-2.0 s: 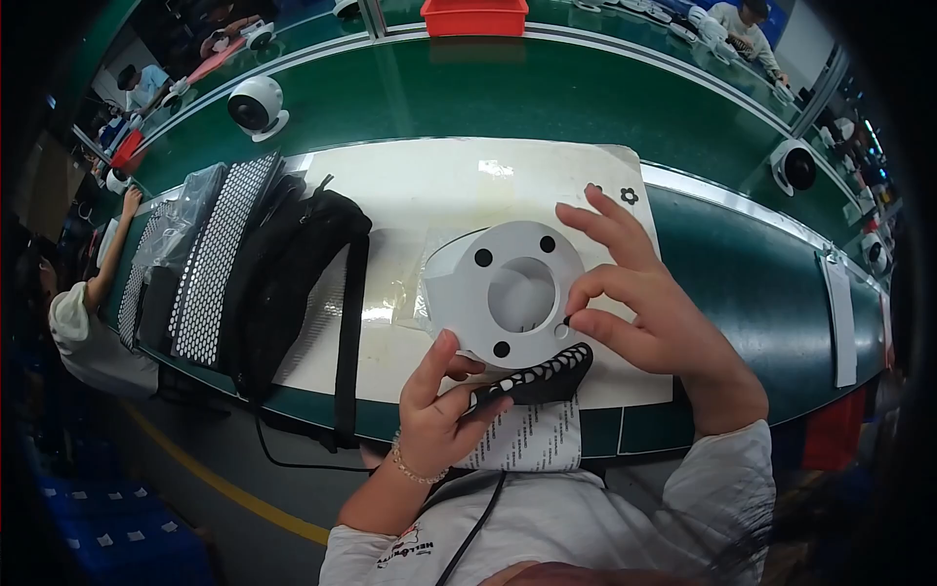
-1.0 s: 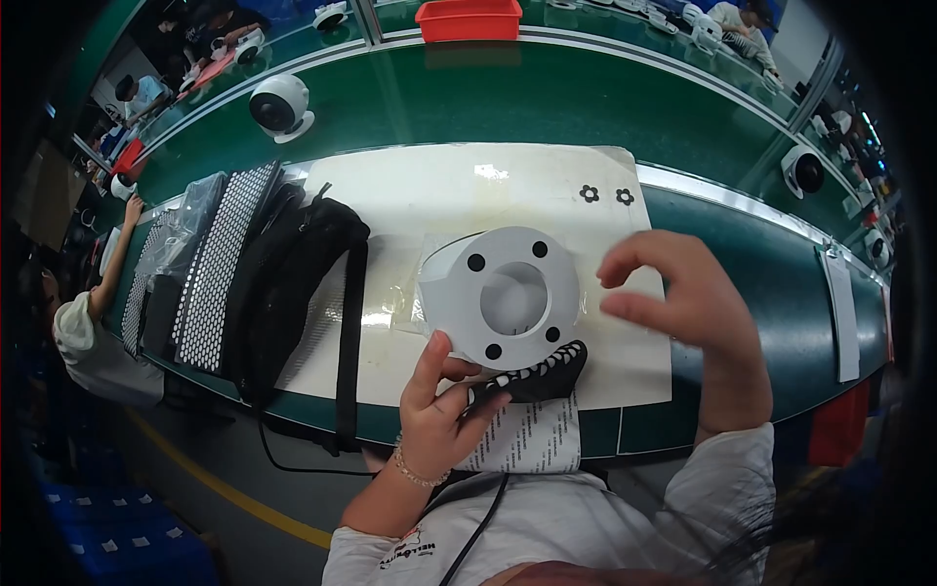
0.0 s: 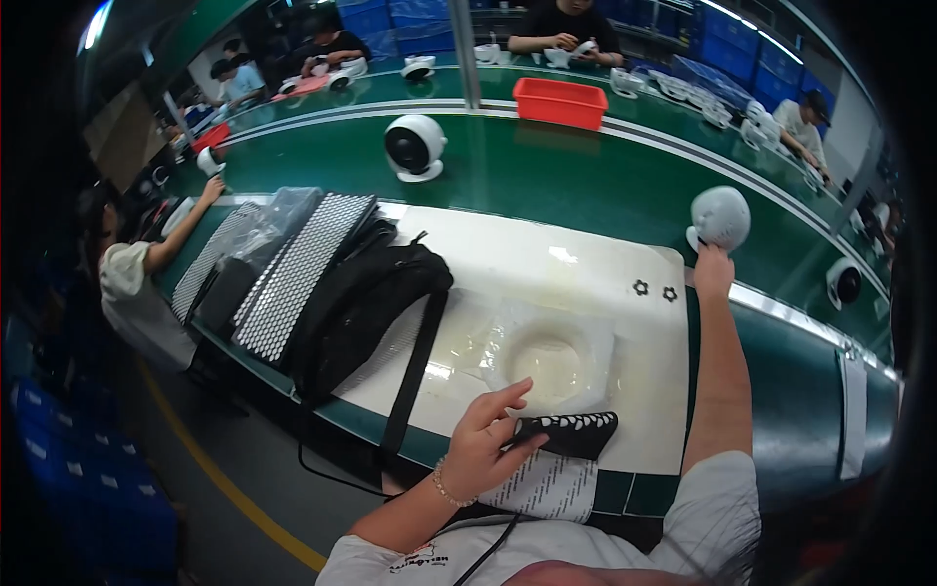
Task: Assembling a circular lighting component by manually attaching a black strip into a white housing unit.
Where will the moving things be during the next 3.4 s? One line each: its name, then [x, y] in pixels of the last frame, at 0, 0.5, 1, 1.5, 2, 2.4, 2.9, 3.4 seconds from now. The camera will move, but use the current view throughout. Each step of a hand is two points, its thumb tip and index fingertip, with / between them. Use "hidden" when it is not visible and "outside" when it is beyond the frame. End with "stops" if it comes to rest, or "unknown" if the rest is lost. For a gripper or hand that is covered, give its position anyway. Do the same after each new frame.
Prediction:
white round fan housing: [719, 220] [751, 234] stops
black adhesive pad sheet with printed white backing: [550, 466] [548, 446] [545, 386] stops
left hand: [540, 435]/[512, 437] [529, 409]/[528, 389] [560, 247]/[541, 197] outside unknown

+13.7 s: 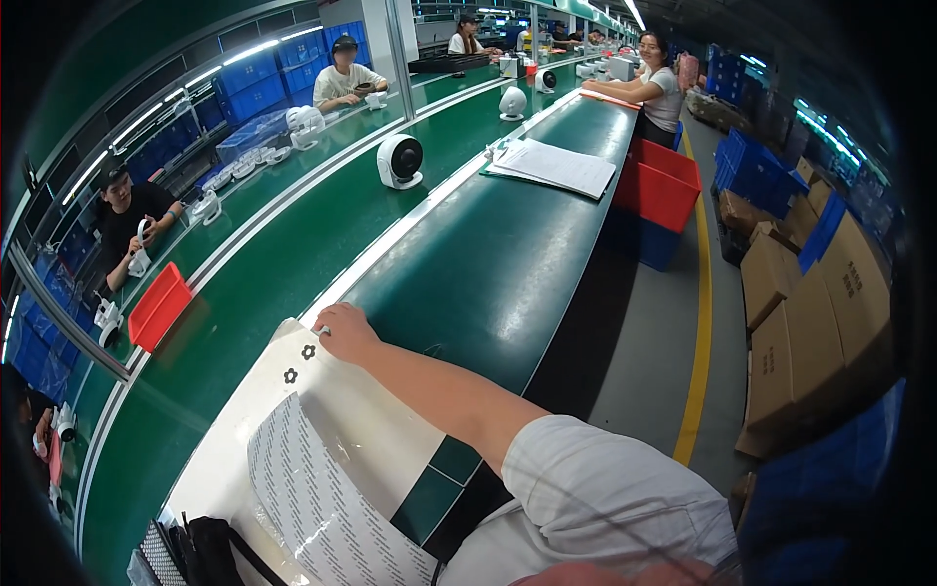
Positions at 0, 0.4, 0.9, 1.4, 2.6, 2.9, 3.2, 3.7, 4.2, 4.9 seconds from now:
right hand: [327, 335]/[320, 330] [330, 337]/[325, 332] [338, 320]/[337, 319] [322, 340]/[320, 339] [307, 386]/[296, 367] [313, 384]/[305, 375] [314, 383]/[302, 374] [318, 387]/[306, 378] stops

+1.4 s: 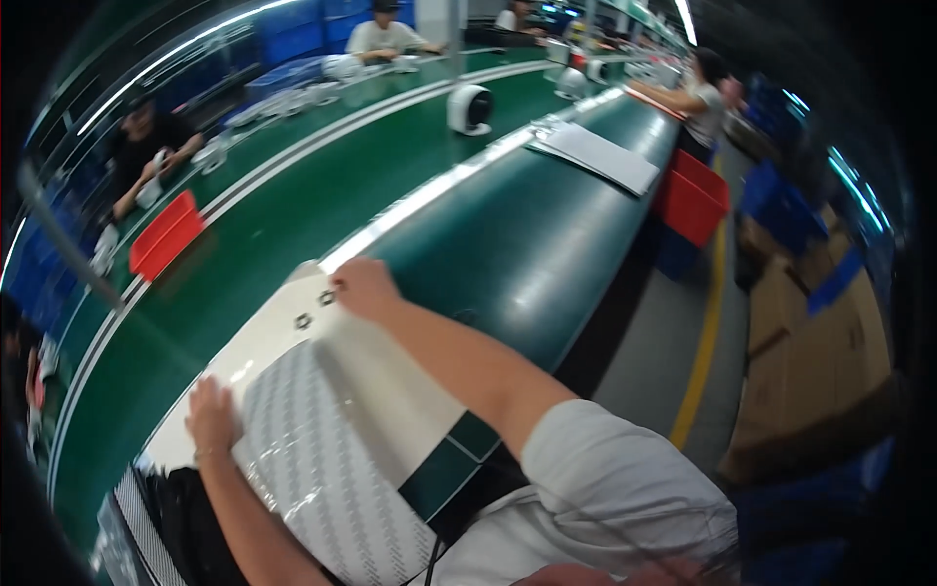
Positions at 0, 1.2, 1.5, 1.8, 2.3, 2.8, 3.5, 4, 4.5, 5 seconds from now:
left hand: [226, 395]/[211, 381] [214, 415]/[198, 400] [221, 419]/[205, 403] [223, 419]/[207, 401] [225, 416]/[209, 400] [226, 416]/[210, 400] [227, 414]/[210, 398] [238, 414]/[221, 396] [236, 405]/[217, 390] [238, 404]/[220, 389]
right hand: [340, 288]/[337, 287] [316, 336]/[307, 314] [324, 335]/[316, 324] [325, 334]/[313, 323] [329, 339]/[317, 327] [329, 340]/[317, 331] [328, 340]/[317, 332] [335, 339]/[321, 326] [338, 333]/[324, 319] [335, 392]/[317, 375]

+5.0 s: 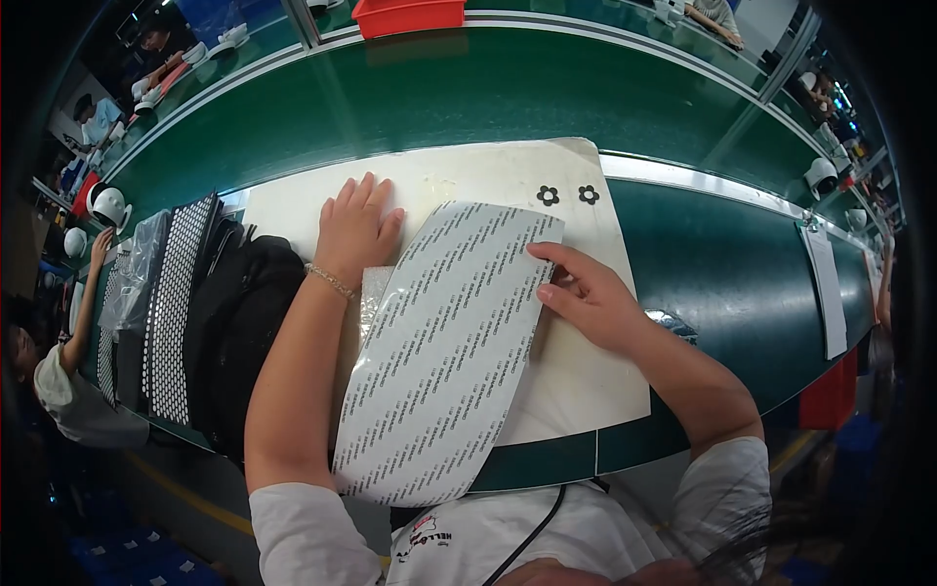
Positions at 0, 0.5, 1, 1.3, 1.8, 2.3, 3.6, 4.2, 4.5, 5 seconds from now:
black adhesive pad sheet with printed white backing: [447, 352] [457, 328] [455, 358] [454, 362] [467, 349] [463, 354] [458, 355] [454, 356] [450, 356] [448, 351]
perforated black sheet with white dots: [173, 308] [173, 308] [173, 308] [173, 308] [173, 308] [173, 308] [173, 308] [173, 308] [177, 286] [180, 281]
left hand: [396, 213]/[384, 182] [447, 216]/[431, 223] [335, 340]/[320, 283] [170, 414]/[151, 411] [199, 393]/[172, 384] [155, 380]/[137, 375] [157, 380]/[151, 370] [174, 320]/[156, 306] [207, 305]/[195, 286] [198, 312]/[188, 306]
right hand: [543, 295]/[531, 259] [555, 285]/[553, 233] [580, 246]/[579, 207] [581, 240]/[574, 203] [590, 230]/[583, 217] [589, 237]/[581, 225] [586, 244]/[576, 233] [585, 246]/[577, 235] [582, 250]/[574, 239] [579, 257]/[571, 249]

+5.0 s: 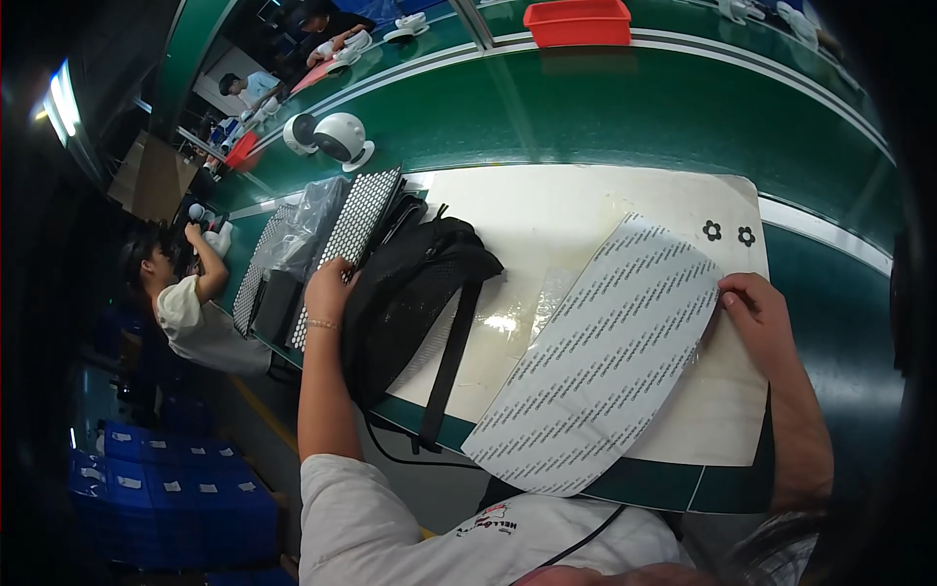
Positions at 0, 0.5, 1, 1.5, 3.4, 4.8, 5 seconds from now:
black adhesive pad sheet with printed white backing: [600, 359] [598, 354] [596, 361] [599, 360] [612, 332] [594, 352] [599, 350]
perforated black sheet with white dots: [348, 242] [341, 235] [336, 244] [340, 248] [490, 331] stops
left hand: [358, 273]/[348, 265] [342, 259]/[333, 264] [335, 265]/[348, 238] [349, 272]/[358, 247] [636, 583]/[617, 578] outside outside
right hand: [729, 296]/[723, 287] [726, 297]/[720, 285] [725, 298]/[718, 284] [724, 298]/[718, 284] [720, 287]/[712, 278] stops

